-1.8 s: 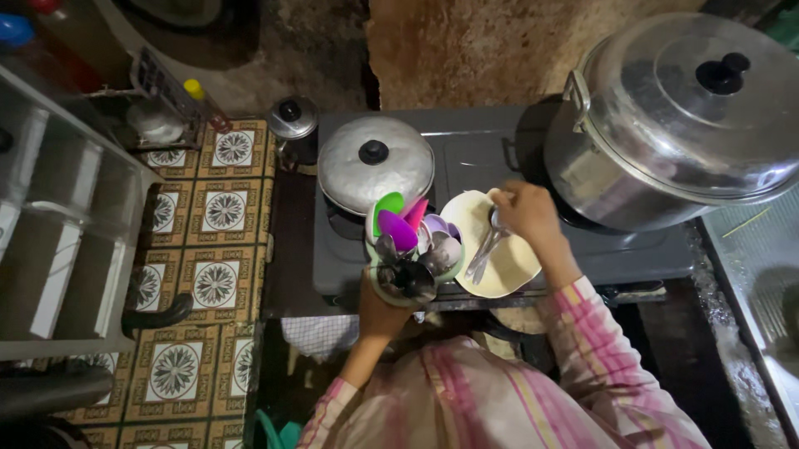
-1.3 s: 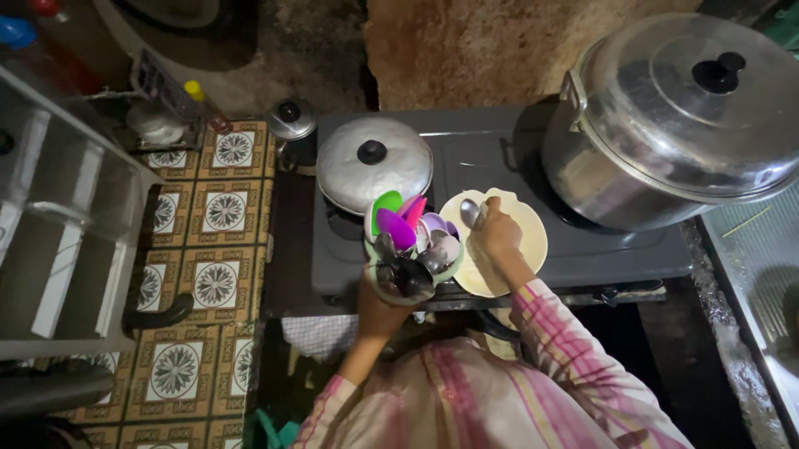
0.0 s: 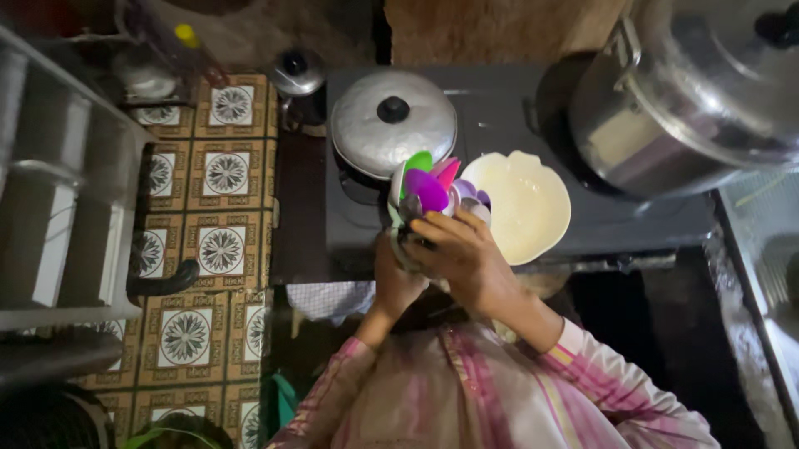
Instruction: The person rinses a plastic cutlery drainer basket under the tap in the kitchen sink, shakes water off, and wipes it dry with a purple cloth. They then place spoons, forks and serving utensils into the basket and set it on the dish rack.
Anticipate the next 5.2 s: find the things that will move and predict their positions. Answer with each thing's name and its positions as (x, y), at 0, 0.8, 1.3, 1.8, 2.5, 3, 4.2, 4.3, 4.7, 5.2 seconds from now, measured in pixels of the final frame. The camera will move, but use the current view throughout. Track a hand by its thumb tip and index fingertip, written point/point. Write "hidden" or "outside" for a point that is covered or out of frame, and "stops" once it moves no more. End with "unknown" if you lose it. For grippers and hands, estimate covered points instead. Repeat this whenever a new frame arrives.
pale green plastic cutlery basket: (427, 222) (416, 323) (408, 392) (386, 352) (393, 339) (487, 378) outside outside outside outside
purple plastic serving spoon: (426, 191) (387, 298) (386, 379) (371, 344) (379, 329) (477, 354) outside outside outside outside
silver fork: hidden hidden (446, 313) (446, 313) (499, 365) (553, 418) hidden hidden outside outside
left hand: (435, 259)/(408, 234) (443, 357)/(408, 340) (428, 411)/(403, 399) (397, 367)/(382, 357) (395, 363)/(385, 350) (491, 404)/(476, 369) outside outside outside outside
right hand: (431, 271)/(406, 240) (583, 336)/(580, 325) (489, 394)/(483, 380) (449, 339)/(448, 335) (437, 327)/(441, 325) (533, 389)/(533, 396) outside outside outside outside

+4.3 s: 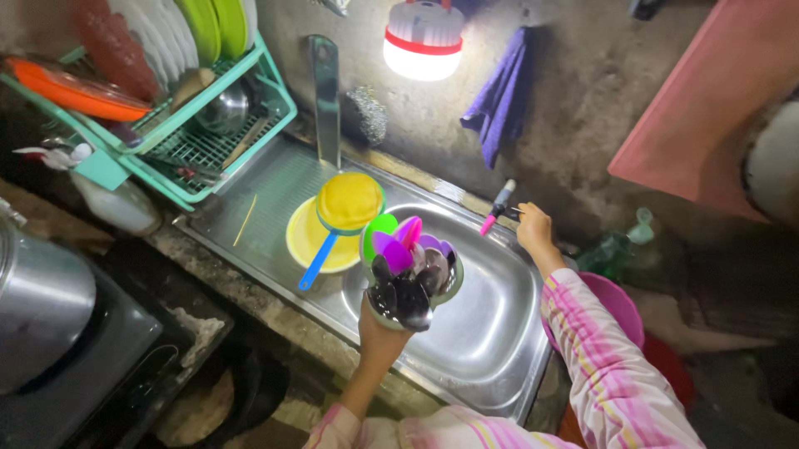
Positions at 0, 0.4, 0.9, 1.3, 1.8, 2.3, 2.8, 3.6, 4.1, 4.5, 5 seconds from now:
pale green plastic cutlery basket: (411, 279) (389, 296) (381, 308) (390, 298) (359, 323) (300, 379) outside outside outside outside outside
purple plastic serving spoon: (393, 252) (368, 269) (361, 282) (368, 271) (332, 298) (264, 363) outside outside outside outside outside
silver fork: hidden (499, 249) (475, 248) (453, 256) (416, 269) (361, 289) hidden hidden hidden hidden hidden
black tap handle: (509, 212) (498, 225) (498, 225) (501, 218) (501, 207) (501, 207) hidden hidden hidden hidden hidden
left hand: (427, 316)/(392, 286) (408, 333)/(373, 305) (400, 343)/(365, 316) (405, 332)/(370, 308) (374, 356)/(337, 337) (332, 402)/(280, 395) outside outside outside outside outside
right hand: (516, 200)/(514, 192) (495, 247)/(494, 242) (460, 239)/(455, 237) (500, 227)/(500, 221) (516, 194)/(515, 188) (388, 251)/(388, 236) outside outside outside outside outside

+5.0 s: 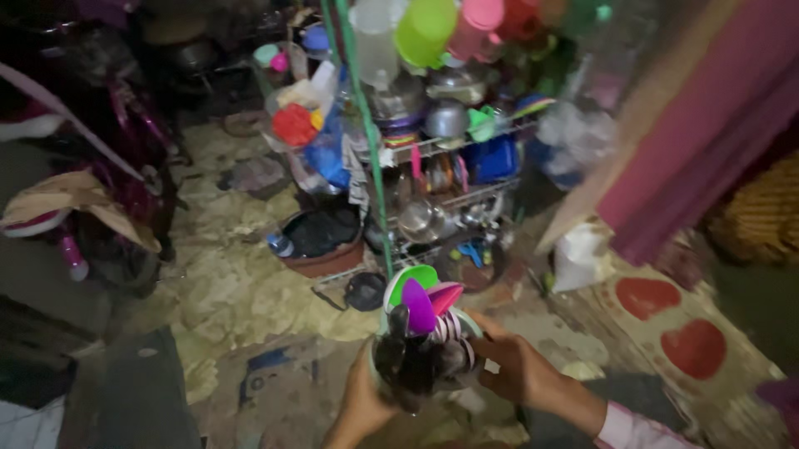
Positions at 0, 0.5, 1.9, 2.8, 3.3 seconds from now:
pale green plastic cutlery basket: (426, 348) (404, 167) outside outside outside
purple plastic serving spoon: (418, 306) (398, 103) outside outside outside
left hand: (420, 389)/(392, 336) (341, 299)/(306, 266) (289, 238)/(271, 227) outside (346, 3)/(346, 8)
right hand: (486, 381)/(461, 351) (459, 193)/(449, 151) outside (377, 7)/outside (394, 3)/outside

